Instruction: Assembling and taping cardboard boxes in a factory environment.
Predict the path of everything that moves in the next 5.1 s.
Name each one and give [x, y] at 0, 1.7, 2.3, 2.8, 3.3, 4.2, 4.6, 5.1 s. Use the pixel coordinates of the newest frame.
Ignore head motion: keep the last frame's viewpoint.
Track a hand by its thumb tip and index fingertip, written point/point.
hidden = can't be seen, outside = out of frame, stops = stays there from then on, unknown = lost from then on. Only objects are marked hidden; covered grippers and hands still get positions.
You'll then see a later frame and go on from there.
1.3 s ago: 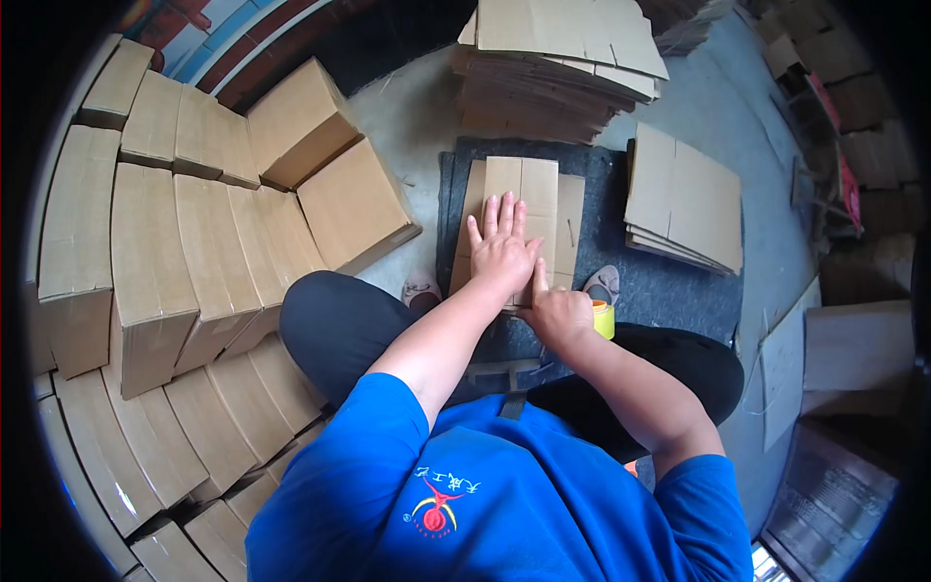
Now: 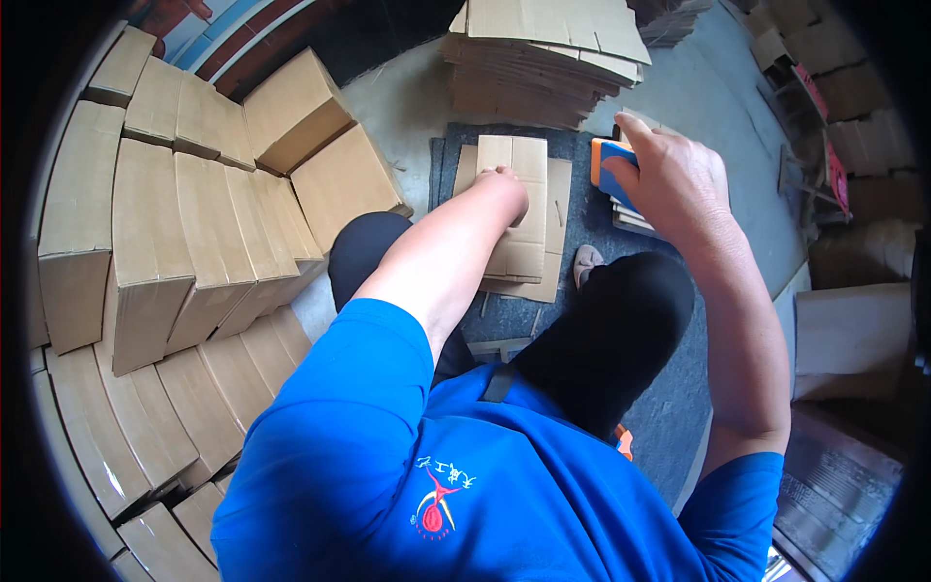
blue and orange tape dispenser: [614, 167] [583, 164] [578, 170] [616, 166] [564, 170] [630, 153] [607, 183] [578, 247]
left hand: [510, 219]/[504, 185] [465, 156]/[466, 161] [484, 141]/[480, 130] [526, 149]/[512, 154] [485, 130]/[492, 143] [548, 79]/[586, 116] [542, 148]/[544, 151] [445, 225]/[444, 229]
right hand: [614, 161]/[626, 133] [590, 152]/[603, 154] [585, 157]/[598, 162] [618, 156]/[636, 158] [564, 170]/[581, 166] [668, 145]/[664, 144] [641, 168]/[640, 168] [588, 236]/[597, 232]

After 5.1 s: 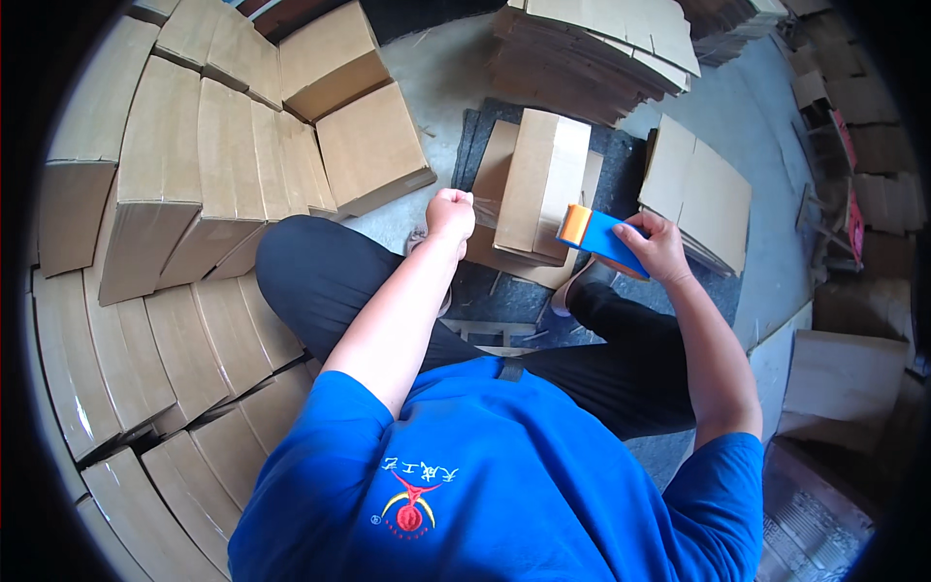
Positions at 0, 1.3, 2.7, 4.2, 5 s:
brown cardboard box: [543, 186] [553, 172] [549, 195] [462, 158] [462, 158]
blue and orange tape dispenser: [604, 239] [655, 263] [651, 269] [605, 216] [564, 211]
left hand: [471, 194]/[470, 198] [565, 261]/[554, 200] [488, 163]/[465, 156] [539, 155]/[576, 184] [464, 172]/[462, 176]
right hand: [617, 230]/[625, 227] [665, 258]/[673, 252] [613, 252]/[618, 233] [629, 219]/[627, 202] [574, 200]/[582, 193]

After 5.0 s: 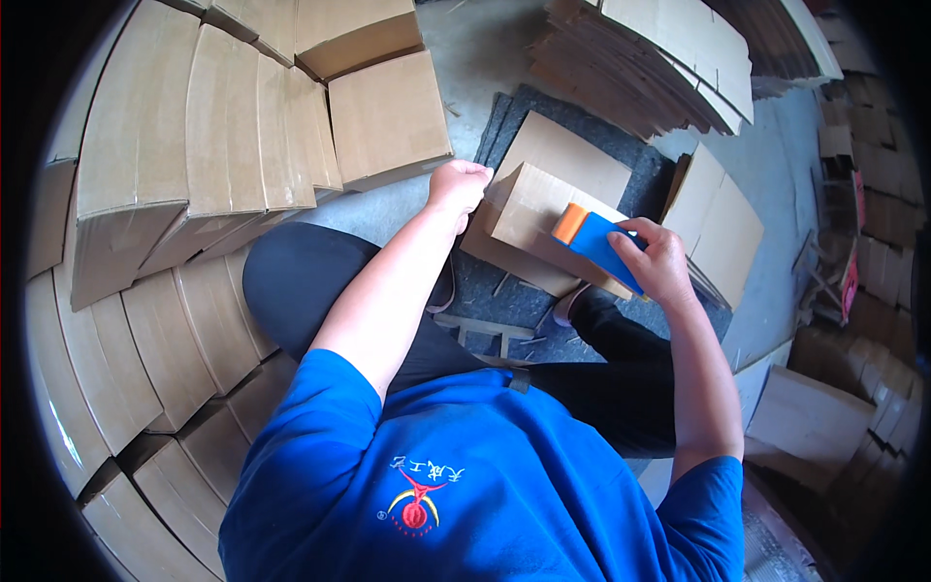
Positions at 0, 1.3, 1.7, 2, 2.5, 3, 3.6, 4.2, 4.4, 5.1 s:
brown cardboard box: [553, 226] [581, 229] [569, 231] [585, 236] [568, 231] [559, 228] [564, 224] stops
blue and orange tape dispenser: [599, 243] [673, 278] [661, 271] [665, 275] [664, 271] [660, 272] [658, 275] [690, 300] [670, 289] [625, 300]
left hand: [493, 172]/[489, 175] [510, 172]/[499, 174] [503, 170]/[486, 172] [562, 215]/[548, 166] [514, 196]/[477, 155] [625, 292]/[628, 220] [626, 287]/[653, 228] [622, 276]/[635, 242] [622, 278]/[636, 243] [615, 238]/[623, 233]
right hand: [614, 236]/[619, 227] [683, 273]/[688, 268] [673, 272]/[677, 264] [674, 274]/[679, 266] [674, 270]/[679, 264] [669, 272]/[675, 268] [669, 278]/[675, 268] [700, 303]/[706, 293] [679, 292]/[689, 285] [637, 273]/[639, 283]

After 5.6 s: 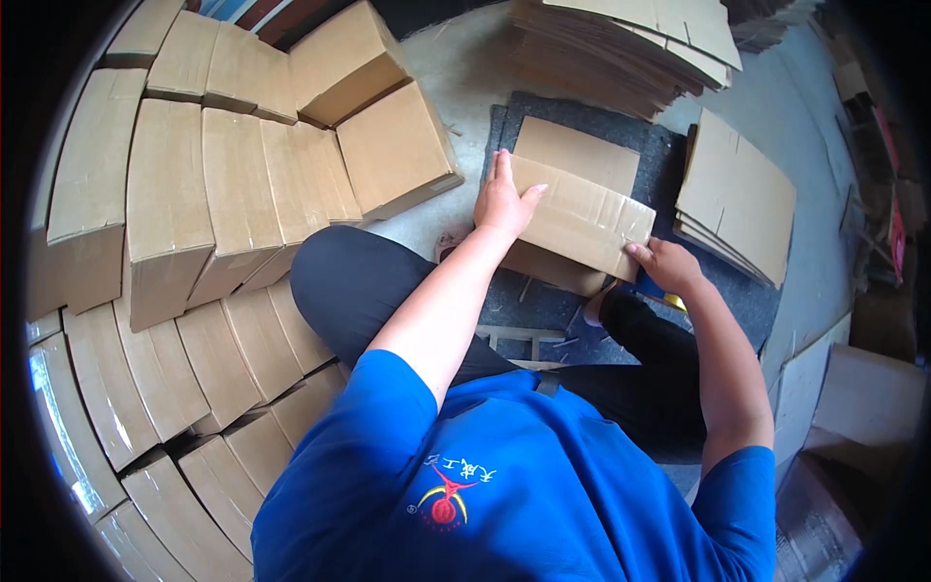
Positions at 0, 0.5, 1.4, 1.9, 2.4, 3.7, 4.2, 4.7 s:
brown cardboard box: [576, 218] [530, 137] [364, 136] [360, 137] [364, 132] [366, 128] [378, 135] [378, 135]
blue and orange tape dispenser: [656, 288] [660, 199] [432, 101] [532, 154] [702, 218] [752, 260] [758, 261] [759, 253]
brown cardboard box: [577, 154] [577, 154] [577, 154] [577, 154] [577, 154] [577, 154] [577, 154] [559, 207]
left hand: [542, 186]/[499, 150] [467, 112]/[442, 114] [447, 195]/[444, 186] [432, 178]/[405, 141] [398, 84]/[372, 69] [423, 103]/[378, 76] [489, 138]/[486, 120] [507, 233]/[490, 226]
right hand: [627, 245]/[646, 253] [627, 163]/[645, 166] [432, 94]/[435, 86] [544, 143]/[541, 134] [739, 211]/[733, 195] [797, 292]/[794, 262] [805, 299]/[806, 267] [811, 294]/[807, 261]

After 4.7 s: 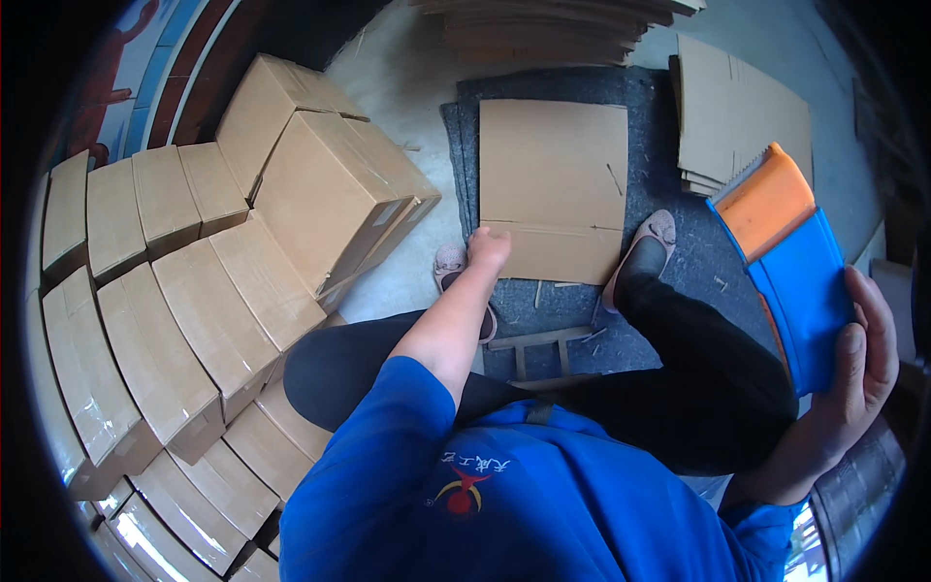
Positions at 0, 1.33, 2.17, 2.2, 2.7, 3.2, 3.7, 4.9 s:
blue and orange tape dispenser: [790, 269] [599, 267] [614, 332] [610, 333] [613, 328] [621, 327] [646, 317] [649, 308]
brown cardboard box: [551, 189] [576, 210] [547, 203] [543, 200] [548, 185] [549, 179] [549, 198] [548, 198]
left hand: [504, 234]/[485, 229] [580, 190]/[578, 191] [477, 141]/[470, 134] [480, 138]/[472, 129] [584, 291]/[584, 259] [577, 239]/[565, 228] [555, 152]/[544, 96] [575, 195]/[535, 150]
right hand: [852, 334]/[852, 279] [564, 240]/[600, 243] [603, 282]/[617, 289] [601, 279]/[614, 288] [607, 257]/[617, 267] [601, 254]/[611, 270] [603, 257]/[613, 271] [562, 312]/[587, 241]

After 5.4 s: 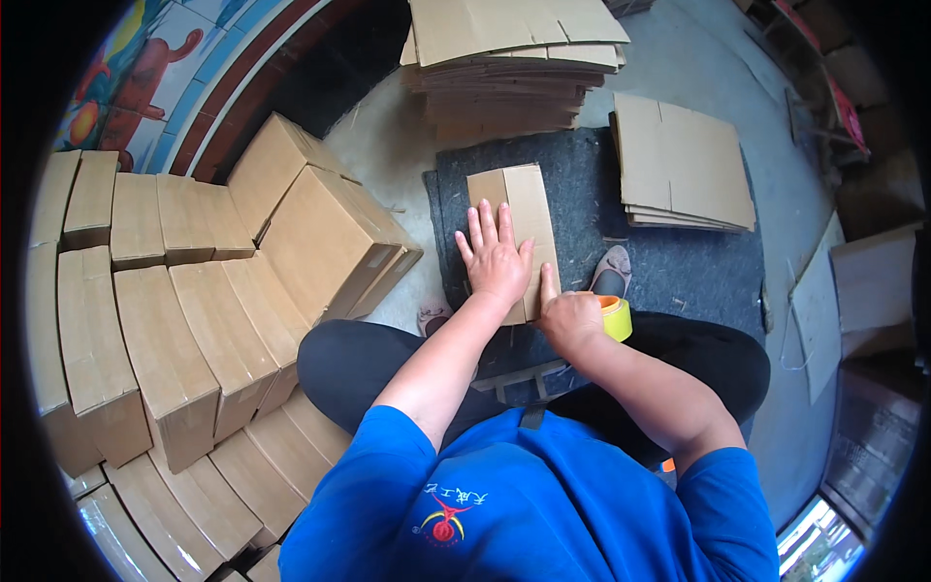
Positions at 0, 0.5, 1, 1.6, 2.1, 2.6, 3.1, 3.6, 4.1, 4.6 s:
blue and orange tape dispenser: [608, 319] [614, 306] [620, 248] [601, 210] [562, 219] [614, 173] [601, 179] [538, 185] [596, 179] [594, 181]
brown cardboard box: [514, 242] [512, 243] [511, 246] [513, 225] [516, 230] [517, 225] [501, 223] [501, 223] [501, 223] [510, 217]
left hand: [529, 241]/[501, 205] [529, 257]/[512, 216] [528, 314]/[516, 242] [524, 251]/[515, 243] [517, 197]/[513, 176] [515, 174]/[513, 176] [504, 127]/[557, 158] [487, 185]/[493, 185] [472, 201]/[474, 203] [497, 172]/[496, 166]
right hand: [539, 324]/[551, 269] [545, 324]/[548, 262] [621, 249]/[643, 226] [606, 209]/[609, 187] [551, 237]/[571, 222] [625, 173]/[629, 155] [625, 183]/[625, 157] [554, 180]/[556, 165] [607, 170]/[608, 160] [606, 173]/[605, 163]

